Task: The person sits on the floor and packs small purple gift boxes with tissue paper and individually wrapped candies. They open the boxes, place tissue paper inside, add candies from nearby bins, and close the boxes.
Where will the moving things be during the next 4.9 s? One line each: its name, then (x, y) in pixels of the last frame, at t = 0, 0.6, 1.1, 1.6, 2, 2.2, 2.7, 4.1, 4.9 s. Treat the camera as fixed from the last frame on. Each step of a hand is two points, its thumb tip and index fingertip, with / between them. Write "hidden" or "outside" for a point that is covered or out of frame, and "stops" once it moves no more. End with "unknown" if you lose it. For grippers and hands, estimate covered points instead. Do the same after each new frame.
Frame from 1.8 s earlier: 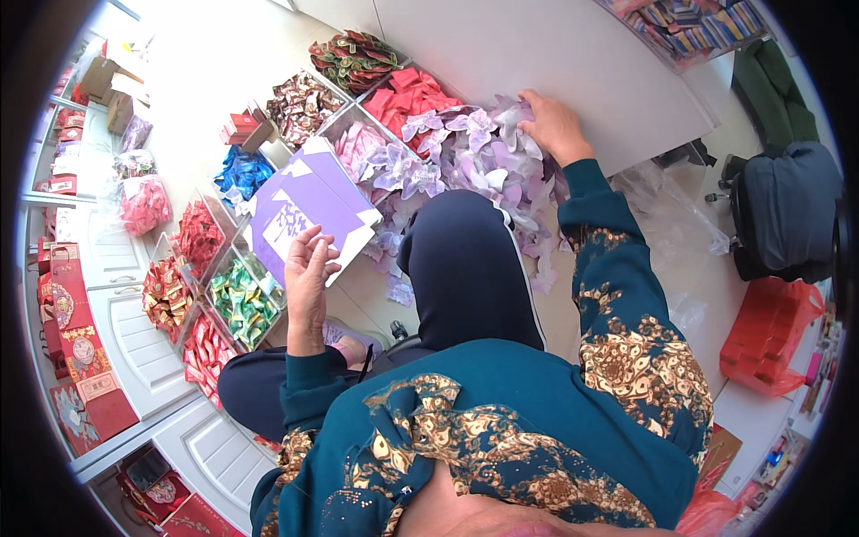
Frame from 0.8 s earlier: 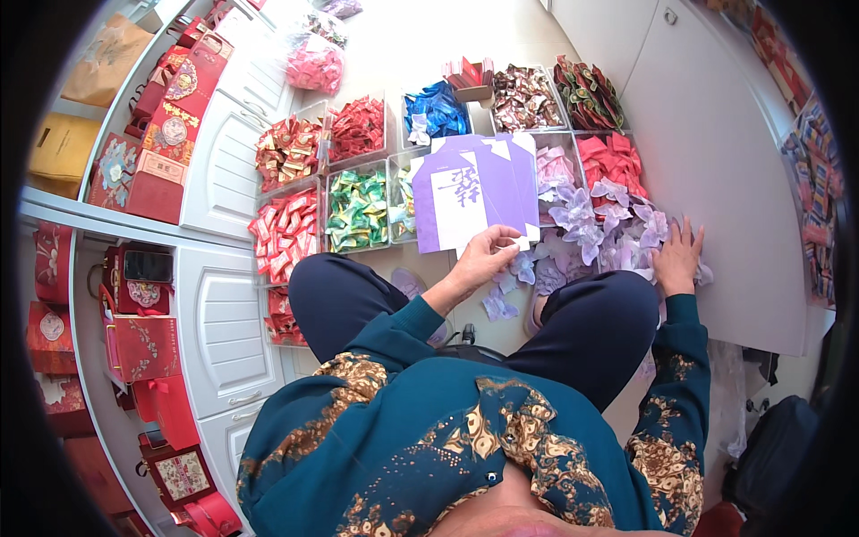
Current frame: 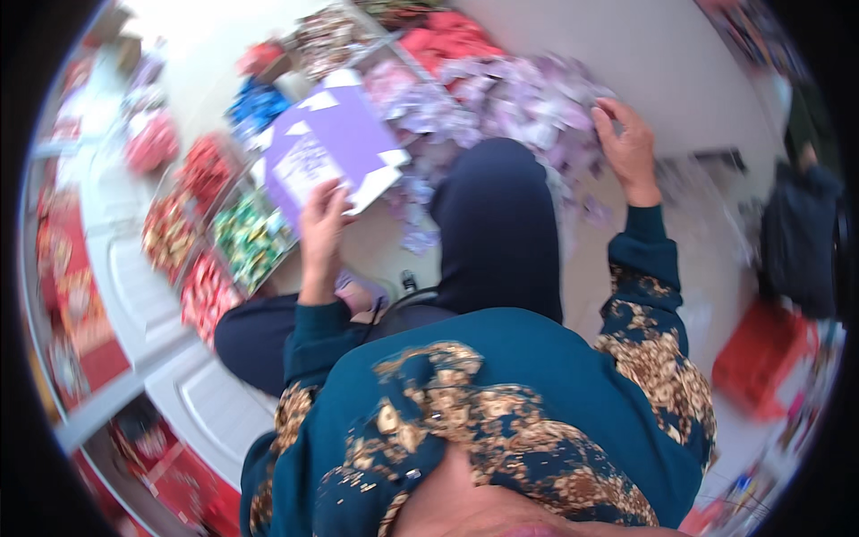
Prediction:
handful of lilac paper butterflies: (432, 113) (432, 113) (432, 113) (432, 113) (432, 113) (432, 113) (428, 112) (403, 104) (387, 98)
left hand: (346, 191)/(343, 180) (395, 241)/(395, 233) (402, 244)/(398, 232) (398, 241)/(395, 232) (420, 185)/(408, 164) (429, 118)/(392, 78) (432, 90)/(385, 81) (421, 146)/(422, 101) (403, 115)/(400, 97)
right hand: (602, 116)/(604, 105) (558, 222)/(577, 248) (549, 218)/(568, 222) (571, 212)/(582, 213) (522, 243)/(523, 243) (498, 236)/(500, 232) (474, 189)/(475, 183) (462, 150)/(449, 152) (471, 158)/(461, 161)

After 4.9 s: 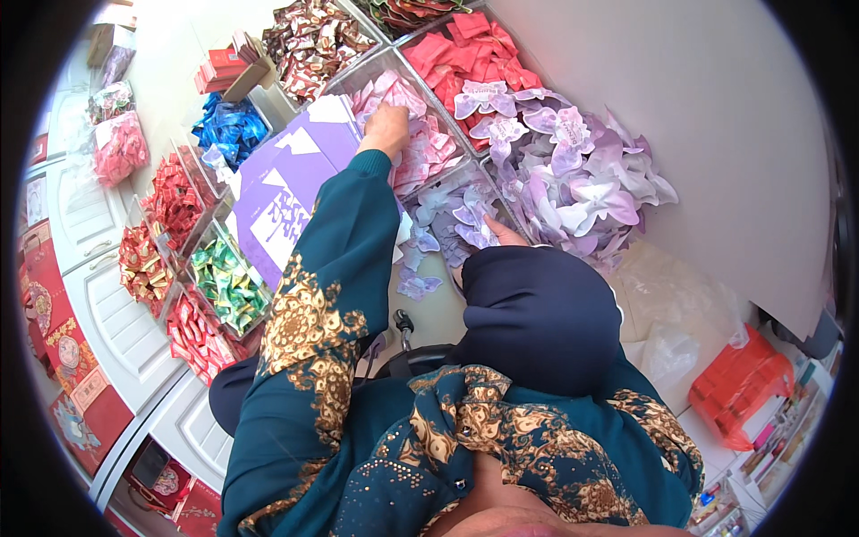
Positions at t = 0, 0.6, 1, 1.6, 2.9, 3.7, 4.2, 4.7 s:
handful of lilac paper butterflies: (385, 118) (416, 170) (415, 272) (442, 249) hidden hidden hidden hidden
heap of lilac paper butterflies: (440, 226) (440, 226) (440, 226) (440, 226) (440, 226) (438, 232) (436, 244) (434, 235)
left hand: (404, 141)/(401, 116) (432, 186)/(405, 145) (430, 281)/(409, 266) (456, 264)/(437, 241) (390, 252)/(371, 247) (393, 240)/(393, 234) (405, 213)/(417, 215) (445, 214)/(456, 207)
right hand: (482, 210)/(469, 206) (492, 225)/(479, 220) (524, 263)/(516, 257) (558, 280)/(560, 275) (545, 260)/(563, 244) (440, 199)/(466, 141) (433, 234)/(434, 184) (453, 216)/(439, 201)

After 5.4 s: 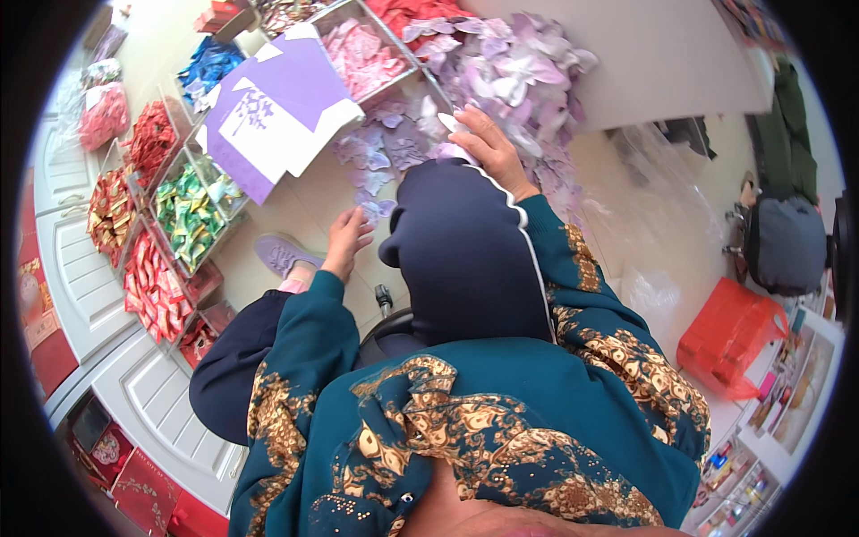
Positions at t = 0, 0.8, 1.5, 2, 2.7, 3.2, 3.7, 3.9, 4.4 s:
heap of lilac paper butterflies: (393, 148) (393, 148) (394, 138) (409, 142) (488, 202) (525, 203) hidden hidden hidden
left hand: (358, 208)/(361, 209) (366, 238)/(351, 238) (430, 172)/(426, 170) (371, 229)/(371, 223) (346, 248)/(350, 243) (340, 231)/(344, 226) (216, 166)/(211, 166) (234, 155)/(222, 163) (244, 158)/(225, 162)
right hand: (462, 150)/(457, 140) (487, 204)/(487, 182) (394, 145)/(403, 123) (401, 176)/(384, 140) (496, 219)/(475, 201) (494, 247)/(494, 227) outside (334, 54)/(331, 48) (311, 86)/(317, 54)

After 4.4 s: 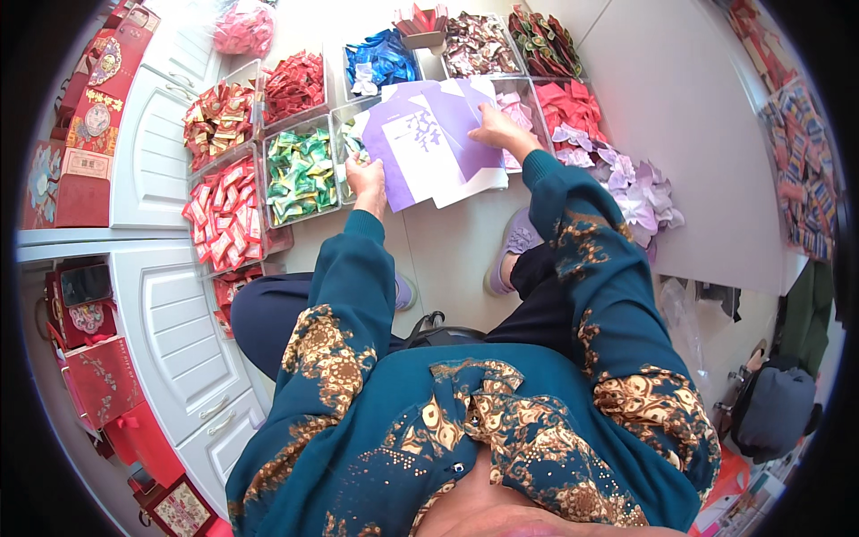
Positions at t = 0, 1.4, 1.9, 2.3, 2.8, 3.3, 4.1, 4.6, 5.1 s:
purple gift box: (429, 141) (460, 186) (451, 186) (449, 187) (456, 214) (459, 221) (453, 226) (458, 242) (460, 232)
left hand: (381, 159)/(358, 151) (382, 183)/(394, 171) (387, 157)/(341, 119) (401, 189)/(340, 148) (417, 203)/(317, 116) (393, 177)/(349, 119) (390, 180)/(401, 181) (406, 243)/(412, 234) (429, 286)/(341, 150)
right hand: (470, 135)/(482, 110) (538, 157)/(546, 120) (481, 216)/(478, 168) (519, 222)/(506, 183) (498, 199)/(504, 118) (524, 192)/(512, 159) (511, 180)/(507, 183) (503, 257)/(511, 226) (495, 301)/(540, 207)

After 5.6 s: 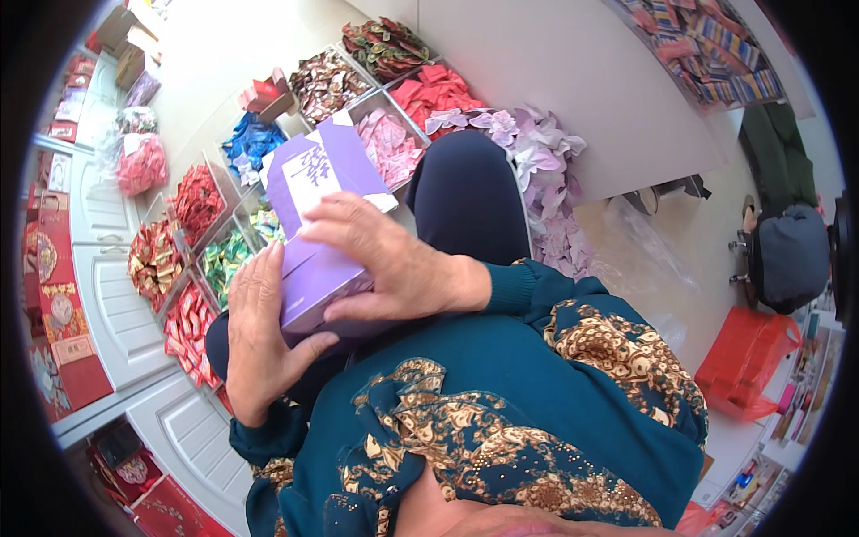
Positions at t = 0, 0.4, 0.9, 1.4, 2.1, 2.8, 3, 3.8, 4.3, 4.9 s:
purple gift box: (326, 279) (266, 243) (229, 196) (250, 185) (290, 183) (285, 188) (254, 191) (209, 212) (252, 178) (203, 218)
lilac butterfly-shaped packet: hidden hidden (534, 162) (507, 92) (414, 99) (300, 208) (275, 219) hidden hidden hidden
coral red candy packet: hidden hidden hidden hidden (426, 86) (275, 197) (252, 205) hidden hidden hidden
pink wrapped candy: hidden hidden hidden hidden hidden hidden (377, 127) (421, 45) (271, 127) hidden
red and green snack packet: hidden hidden hidden hidden hidden hidden hidden (414, 51) (275, 163) (210, 236)
left hand: (320, 336)/(274, 248) (224, 272)/(197, 226) (195, 255)/(209, 232) (218, 241)/(234, 220) (249, 223)/(263, 214) (245, 228)/(267, 213) (221, 237)/(247, 219) (175, 252)/(187, 244) (217, 211)/(232, 203) (186, 261)/(197, 242)
right hand: (338, 312)/(305, 231) (515, 148)/(524, 141) (536, 160)/(553, 165) (522, 76)/(529, 81) (413, 95)/(420, 87) (377, 129)/(369, 123) (377, 135)/(370, 128) (426, 46)/(432, 46) (284, 99)/(285, 100) (319, 89)/(320, 77)

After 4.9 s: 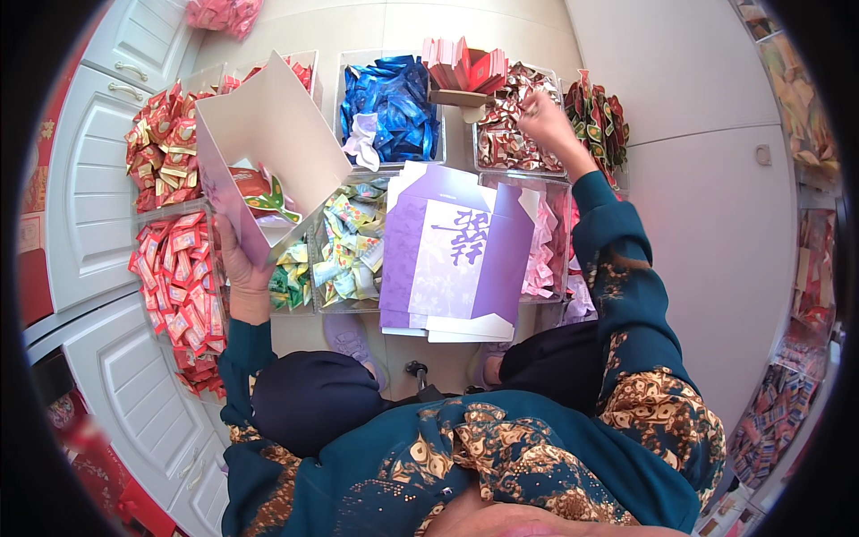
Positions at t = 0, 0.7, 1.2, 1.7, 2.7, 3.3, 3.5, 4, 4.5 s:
purple gift box: (268, 161) (257, 183) (281, 187) (273, 199) (239, 208) (219, 209) (175, 233) (164, 257) (196, 232)
red and green snack packet: (266, 196) (260, 215) hidden hidden (251, 239) (229, 239) (183, 261) (171, 279) hidden
brown and white wrapped candy: (525, 106) hidden hidden hidden (226, 212) (203, 211) (167, 233) (150, 255) hidden
small flat red box: hidden (477, 62) (368, 89) (277, 189) (245, 212) (226, 213) (189, 228) (169, 246) (187, 218)
blue wrapped candy: hidden hidden hidden hidden (418, 103) (349, 160) (349, 188) (298, 206) (306, 184)
pale yellow wrapped candy: hidden hidden hidden hidden hidden hidden (343, 192) (288, 207) (295, 162)
green wrapped candy: hidden hidden hidden hidden hidden hidden hidden (282, 218) (273, 141)
left hand: (215, 216)/(241, 186) (208, 240)/(227, 215) (228, 238)/(243, 214) (231, 251)/(251, 225) (204, 269)/(221, 241) (186, 283)/(202, 249) (168, 303)/(180, 267) (156, 323)/(164, 288) (174, 303)/(186, 267)
right hand: (517, 120)/(525, 103) (470, 60)/(478, 27) (397, 64)/(383, 43) (329, 106)/(341, 76) (422, 111)/(423, 94) (353, 166)/(356, 152) (351, 210)/(350, 194) (299, 210)/(290, 193) (271, 144)/(274, 129)

